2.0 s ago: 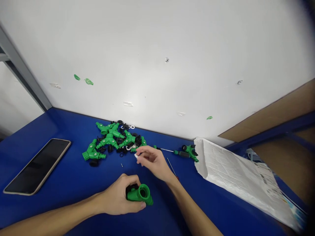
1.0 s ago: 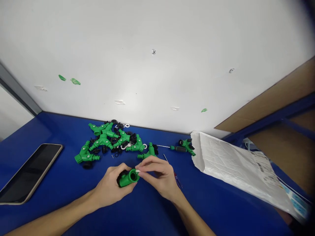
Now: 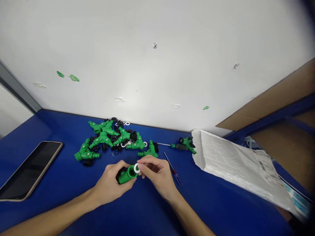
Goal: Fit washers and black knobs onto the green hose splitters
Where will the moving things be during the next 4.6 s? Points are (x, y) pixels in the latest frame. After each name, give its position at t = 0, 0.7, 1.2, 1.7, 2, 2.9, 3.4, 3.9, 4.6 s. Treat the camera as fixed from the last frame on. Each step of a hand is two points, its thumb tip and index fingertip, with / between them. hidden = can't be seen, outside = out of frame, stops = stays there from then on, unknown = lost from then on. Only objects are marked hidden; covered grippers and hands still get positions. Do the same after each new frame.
green Y hose splitter: (127, 175) (128, 181) (127, 178) (127, 180) (127, 181) (126, 181) (129, 177) (131, 184) (125, 171)
white washer: (137, 168) (134, 179) (134, 176) (133, 179) (133, 180) (131, 181) (133, 176) (135, 183) (130, 168)
black threaded collar: (104, 147) (104, 147) (104, 147) (104, 147) (104, 147) (104, 147) (104, 147) (105, 150) (133, 167)
left hand: (133, 178)/(132, 173) (131, 181)/(133, 178) (130, 178)/(133, 172) (129, 179)/(132, 174) (129, 181)/(133, 177) (127, 180)/(126, 183) (132, 178)/(129, 178) (133, 188)/(131, 185) (131, 174)/(123, 176)
right hand: (138, 166)/(136, 164) (131, 177)/(132, 175) (132, 179)/(133, 172) (129, 181)/(135, 175) (129, 183)/(135, 176) (129, 182)/(132, 177) (140, 148)/(136, 145) (107, 153)/(104, 145) (135, 170)/(128, 161)

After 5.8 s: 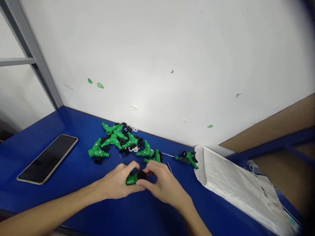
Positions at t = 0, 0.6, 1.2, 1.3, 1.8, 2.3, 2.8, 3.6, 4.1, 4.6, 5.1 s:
black threaded collar: (141, 176) (142, 176) (141, 176) (142, 178) (141, 177) (138, 177) (137, 181) (140, 183) (140, 177) (138, 173) (139, 177)
white washer: hidden hidden hidden hidden hidden hidden hidden (140, 149) (141, 148) (143, 169) (140, 177)
left hand: (141, 185)/(137, 177) (142, 184)/(137, 178) (141, 185)/(136, 181) (141, 185)/(136, 182) (139, 184)/(136, 180) (134, 180)/(128, 181) (132, 185)/(128, 181) (139, 190)/(131, 184) (140, 185)/(135, 179) (139, 179)/(138, 172) (139, 184)/(141, 174)
right hand: (136, 181)/(145, 179) (138, 186)/(136, 169) (141, 180)/(139, 177) (141, 183)/(138, 177) (140, 183)/(140, 178) (134, 179)/(141, 178) (133, 179)/(140, 180) (141, 149)/(142, 154) (141, 150)/(141, 152) (144, 168)/(143, 168) (141, 175)/(139, 172)

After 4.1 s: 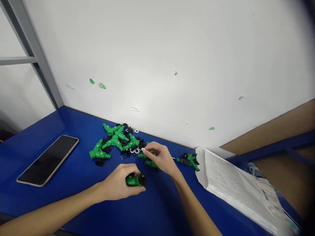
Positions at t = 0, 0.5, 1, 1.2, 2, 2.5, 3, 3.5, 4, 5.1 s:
black threaded collar: (142, 180) (139, 175) (140, 179) (141, 181) (141, 180) (141, 183) (140, 181) (140, 176) (141, 182) (141, 186)
white washer: (143, 149) (145, 172) (142, 179) (143, 180) (142, 180) (142, 183) (142, 181) (140, 176) (141, 182) (141, 186)
left hand: (142, 188)/(137, 181) (141, 181)/(140, 174) (141, 187)/(143, 176) (141, 189)/(144, 177) (141, 188)/(145, 178) (142, 192)/(145, 184) (141, 189)/(143, 182) (140, 183)/(144, 177) (142, 192)/(148, 181) (140, 198)/(148, 191)
right hand: (143, 151)/(143, 154) (146, 170)/(145, 170) (144, 177)/(142, 174) (143, 178)/(141, 175) (140, 179)/(144, 177) (139, 184)/(144, 178) (139, 182)/(144, 176) (143, 177)/(145, 173) (141, 186)/(143, 172) (139, 190)/(143, 175)

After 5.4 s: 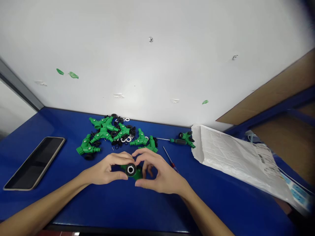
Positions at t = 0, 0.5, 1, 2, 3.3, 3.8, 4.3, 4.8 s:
green Y hose splitter: (130, 172) (127, 177) (126, 179) (128, 176) (129, 175) stops
black threaded collar: (131, 170) (130, 177) (131, 177) (130, 173) (133, 176) stops
white washer: (131, 170) (130, 177) (130, 177) (130, 173) (133, 176) stops
left hand: (130, 179)/(139, 170) (131, 193)/(136, 181) (132, 192)/(131, 187) (131, 187)/(139, 173) (133, 188)/(142, 177) (133, 184)/(140, 176) (133, 184)/(139, 175) (133, 184)/(140, 172)
right hand: (135, 186)/(135, 167) (133, 185)/(130, 180) (130, 187)/(131, 184) (135, 179)/(133, 169) (132, 179)/(129, 166) (131, 175)/(126, 165) (131, 175)/(128, 166) (131, 175)/(130, 165)

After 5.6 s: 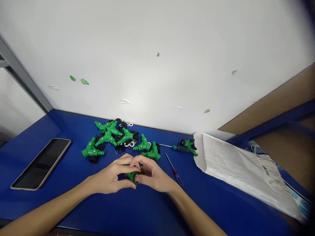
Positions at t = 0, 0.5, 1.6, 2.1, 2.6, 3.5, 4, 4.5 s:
green Y hose splitter: (131, 177) (133, 181) (133, 162) (132, 171) (129, 180) (129, 183) (128, 186) (128, 188)
black threaded collar: (136, 178) (137, 181) (129, 173) hidden hidden hidden hidden hidden
small black O-ring: hidden hidden hidden hidden hidden (136, 153) (134, 165) (132, 169)
left hand: (137, 187)/(142, 178) (137, 190)/(143, 182) (130, 160)/(131, 153) (136, 174)/(133, 166) (136, 172)/(130, 168) (138, 174)/(130, 173) (136, 176)/(125, 180) (135, 178)/(129, 184)
right hand: (134, 180)/(133, 169) (134, 182)/(135, 173) (145, 163)/(144, 154) (160, 152)/(155, 154) (136, 152)/(134, 153) (136, 152)/(137, 156) (136, 165)/(135, 169) (136, 168)/(130, 169)

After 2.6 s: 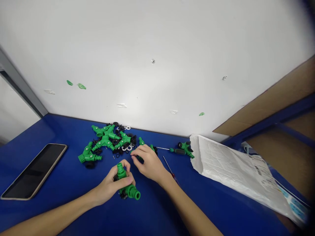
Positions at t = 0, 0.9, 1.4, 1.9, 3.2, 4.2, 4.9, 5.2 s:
green Y hose splitter: (127, 185) (127, 188) (126, 191) (126, 194) (124, 186) (123, 204) (122, 167) (122, 167)
small black O-ring: hidden (134, 157) (131, 169) (130, 174) (125, 168) (131, 183) (113, 154) (113, 154)
left hand: (134, 176)/(127, 173) (136, 179)/(128, 178) (133, 181)/(122, 185) (133, 182)/(126, 189) (130, 172)/(124, 181) (136, 202)/(131, 200) (129, 165)/(124, 161) (130, 162)/(123, 162)
right hand: (134, 156)/(131, 157) (134, 156)/(134, 160) (133, 170)/(133, 173) (133, 172)/(128, 174) (132, 172)/(126, 173) (121, 158)/(119, 158) (135, 154)/(135, 158) (139, 162)/(138, 164)

